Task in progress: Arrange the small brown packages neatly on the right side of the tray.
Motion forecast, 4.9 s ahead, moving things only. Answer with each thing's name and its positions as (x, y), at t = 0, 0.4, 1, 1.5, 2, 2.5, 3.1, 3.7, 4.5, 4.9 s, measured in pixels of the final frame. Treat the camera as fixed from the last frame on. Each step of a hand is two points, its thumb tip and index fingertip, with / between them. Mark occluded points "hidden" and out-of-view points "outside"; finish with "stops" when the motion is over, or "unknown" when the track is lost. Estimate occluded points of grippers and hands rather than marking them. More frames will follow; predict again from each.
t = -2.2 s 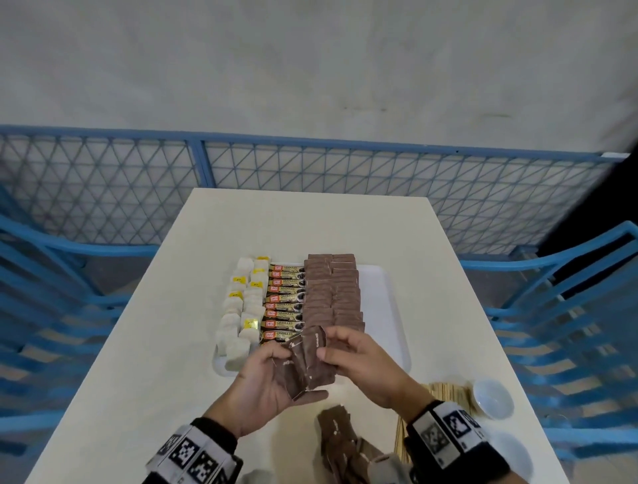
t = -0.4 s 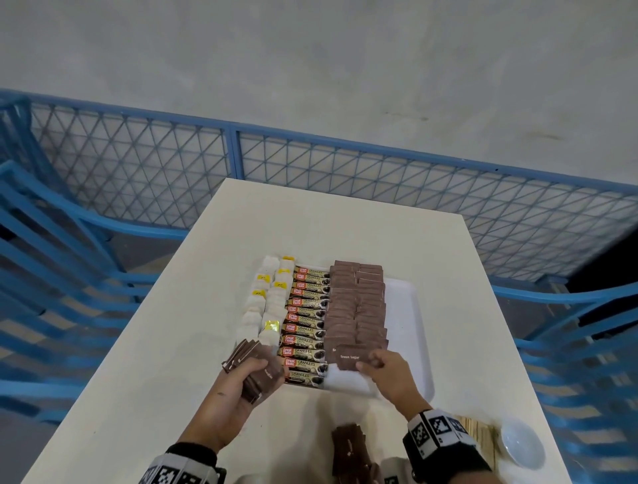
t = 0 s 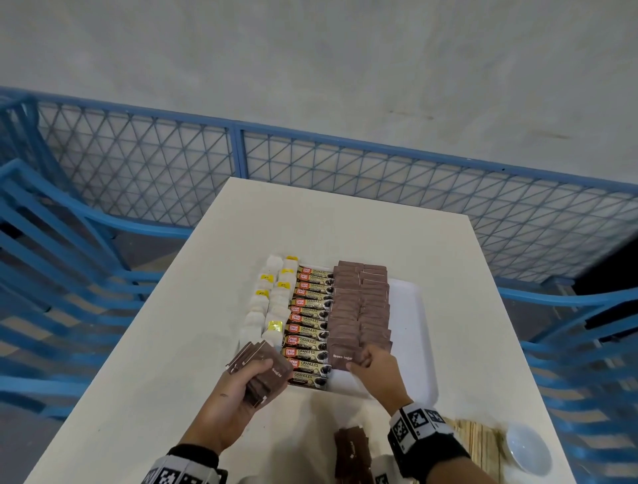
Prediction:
stack of brown sugar packets: (261, 372) (272, 369) (273, 374) (279, 372) (284, 373) (274, 377) (280, 372) (284, 372) (279, 373) (284, 373)
brown sugar packet: hidden hidden (309, 357) (377, 367) (373, 363) (376, 368) hidden hidden hidden hidden
brown sugar packet: hidden hidden hidden hidden hidden (301, 361) (346, 364) (340, 366) stops
left hand: (273, 363)/(280, 350) (286, 363)/(291, 353) (288, 376)/(299, 357) (292, 376)/(295, 364) (297, 378)/(301, 355) (298, 373)/(303, 358) (298, 377)/(298, 358) (297, 377)/(298, 357) (288, 371)/(292, 358) (296, 370)/(300, 352)
right hand: (349, 363)/(361, 364) (334, 343)/(345, 346) (311, 367)/(316, 360) (385, 370)/(389, 369) (378, 360)/(391, 354) (308, 371)/(314, 369) (354, 370)/(359, 370) (336, 346)/(340, 351) (377, 371)/(378, 365) (377, 369)/(386, 360)

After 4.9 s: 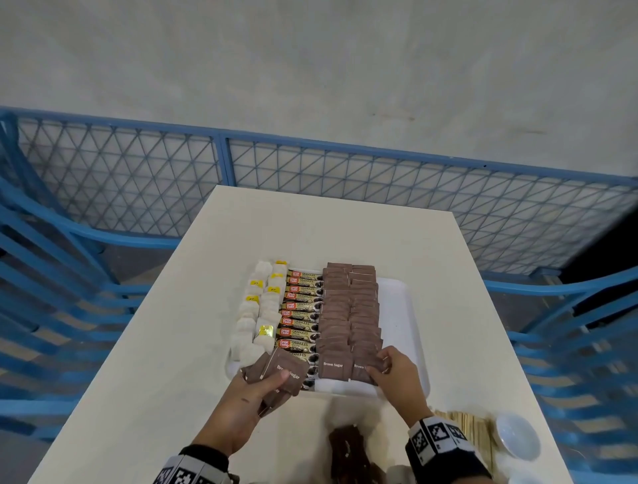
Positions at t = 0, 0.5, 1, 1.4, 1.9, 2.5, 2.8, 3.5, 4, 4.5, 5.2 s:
stack of brown sugar packets: (276, 376) (275, 377) (274, 380) (277, 379) (282, 381) (285, 387) (292, 387) (301, 392) (322, 382) (336, 376) (336, 377)
brown sugar packet: hidden (300, 365) (337, 365) (333, 369) (334, 372) (334, 377) (334, 377) hidden hidden hidden hidden
brown sugar packet: hidden hidden hidden hidden hidden hidden hidden (326, 358) (379, 360) (367, 384) (365, 380)
left hand: (288, 373)/(291, 355) (297, 370)/(300, 359) (285, 379)/(292, 367) (297, 380)/(290, 358) (305, 379)/(304, 364) (302, 390)/(304, 371) (309, 389)/(309, 368) (308, 375)/(317, 369) (314, 380)/(315, 367) (337, 378)/(335, 371) (337, 395)/(331, 369)
right hand: (369, 367)/(378, 358) (301, 373)/(306, 371) (341, 371)/(344, 368) (336, 372)/(344, 362) (303, 375)/(310, 380) (370, 370)/(371, 368) (366, 372)/(374, 368) (335, 360)/(341, 360) (382, 366)/(391, 346) (373, 370)/(367, 361) (366, 383)/(369, 376)

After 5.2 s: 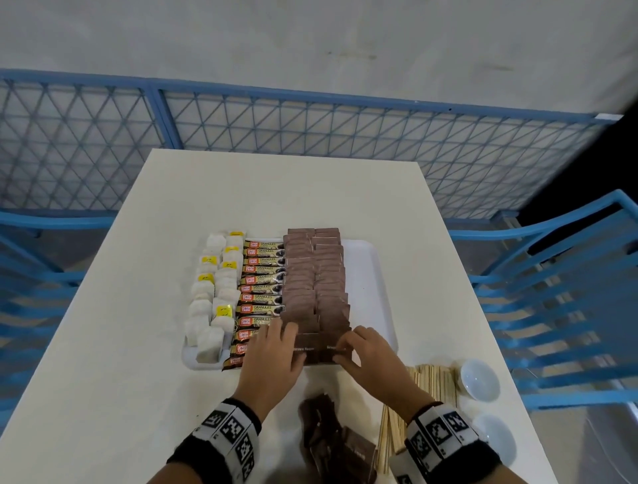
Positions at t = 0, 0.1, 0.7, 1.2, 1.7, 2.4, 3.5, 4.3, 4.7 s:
pile of brown sugar packets: (335, 442) (335, 442) (333, 466) (297, 460) (243, 429) (266, 364) (215, 382) (203, 390) (212, 386)
brown sugar packet: hidden hidden hidden hidden hidden hidden (303, 338) (297, 354) (290, 362)
left hand: (305, 368)/(297, 344) (315, 372)/(313, 360) (314, 430)/(324, 405) (275, 429)/(272, 416) (231, 429)/(251, 388) (264, 347)/(280, 328) (241, 359)/(243, 329) (231, 368)/(235, 341) (247, 375)/(246, 336)
right hand: (333, 354)/(336, 346) (334, 377)/(337, 371) (347, 453)/(347, 424) (307, 466)/(299, 417) (299, 461)/(294, 425) (273, 328)/(276, 310) (313, 331)/(311, 324) (298, 353)/(301, 330) (274, 333)/(277, 329)

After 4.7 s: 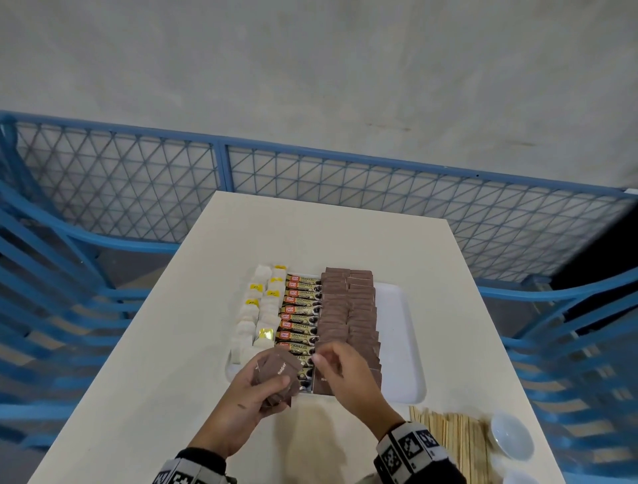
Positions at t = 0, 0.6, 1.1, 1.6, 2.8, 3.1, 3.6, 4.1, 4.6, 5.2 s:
pile of brown sugar packets: (277, 376) (281, 381) (282, 381) (292, 382) (288, 387) (295, 386) (293, 386) (282, 392) (286, 389) (286, 387)
brown sugar packet: hidden (330, 368) (364, 382) hidden hidden hidden hidden hidden hidden hidden
brown sugar packet: hidden hidden hidden hidden hidden hidden (318, 385) (360, 372) (360, 383) (358, 387)
left hand: (294, 383)/(293, 351) (294, 382)/(299, 356) (292, 382)/(297, 356) (309, 391)/(306, 360) (296, 392)/(300, 360) (308, 393)/(304, 361) (307, 394)/(303, 364) (291, 389)/(295, 370) stops
right hand: (314, 354)/(316, 352) (338, 368)/(338, 362) (369, 386)/(381, 389) (324, 361)/(323, 361) (359, 387)/(369, 366) (326, 366)/(326, 370) (321, 396)/(320, 372) (364, 371)/(365, 369) (366, 382)/(371, 372) (354, 396)/(352, 386)

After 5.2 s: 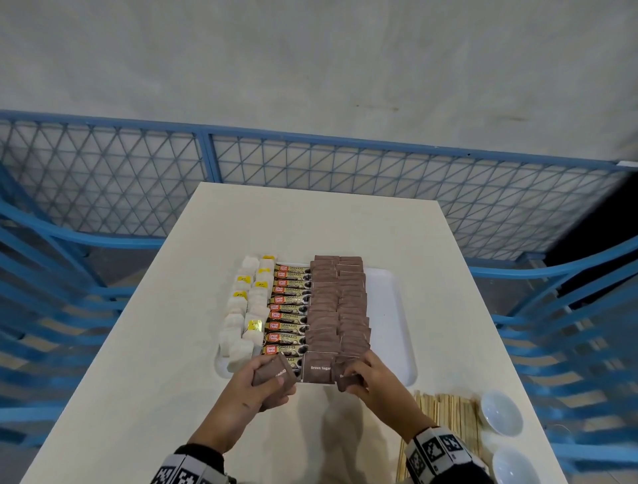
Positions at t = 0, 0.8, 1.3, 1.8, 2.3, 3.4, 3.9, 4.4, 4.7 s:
pile of brown sugar packets: (274, 378) (282, 378) (291, 378) (275, 381) (272, 385) (319, 361) (323, 367) (317, 367) (317, 367)
brown sugar packet: hidden hidden hidden (334, 341) (316, 367) (348, 362) (353, 370) stops
left hand: (285, 378)/(285, 360) (295, 376)/(293, 357) (303, 389)/(299, 363) (280, 376)/(287, 362) (275, 383)/(281, 367) (319, 371)/(321, 364) (318, 407)/(322, 370) (345, 385)/(349, 381) (400, 430)/(396, 421)
right hand: (345, 382)/(343, 372) (351, 373)/(352, 374) (310, 365)/(309, 360) (337, 343)/(335, 337) (314, 365)/(313, 353) (347, 367)/(351, 362) (356, 374)/(358, 356) (391, 385)/(395, 363) (429, 423)/(444, 403)

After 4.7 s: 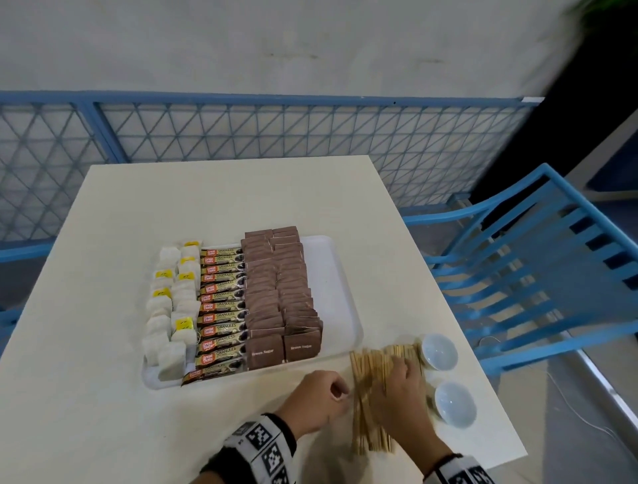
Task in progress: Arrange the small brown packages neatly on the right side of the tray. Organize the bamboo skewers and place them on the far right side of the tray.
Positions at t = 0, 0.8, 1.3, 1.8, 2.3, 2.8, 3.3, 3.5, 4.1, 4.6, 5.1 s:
bundle of bamboo skewers: (367, 401) (398, 391) (413, 388) (407, 384) (354, 394) (323, 403) (312, 418) (312, 415) (312, 409) (306, 407) (309, 403)
bundle of bamboo skewers: (403, 384) (418, 392) (418, 392) (418, 392) (388, 397) (379, 390) (382, 385) (382, 382) (380, 382) (381, 384) (357, 369)
left hand: (352, 393)/(349, 384) (379, 367)/(377, 376) (386, 338)/(388, 358) (359, 328)/(367, 340) (325, 338)/(327, 351) (310, 341)/(311, 352) (310, 347)/(309, 359) (312, 342)/(312, 351) (316, 340)/(311, 350) (310, 337)/(304, 346) (315, 325)/(312, 343)
right hand: (379, 379)/(391, 356) (377, 379)/(381, 370) (363, 364)/(358, 352) (342, 358)/(344, 331) (369, 366)/(400, 343) (355, 374)/(406, 354) (381, 381)/(384, 370) (381, 376)/(384, 368) (373, 378)/(375, 371) (376, 373)/(373, 363) (346, 347)/(339, 345)

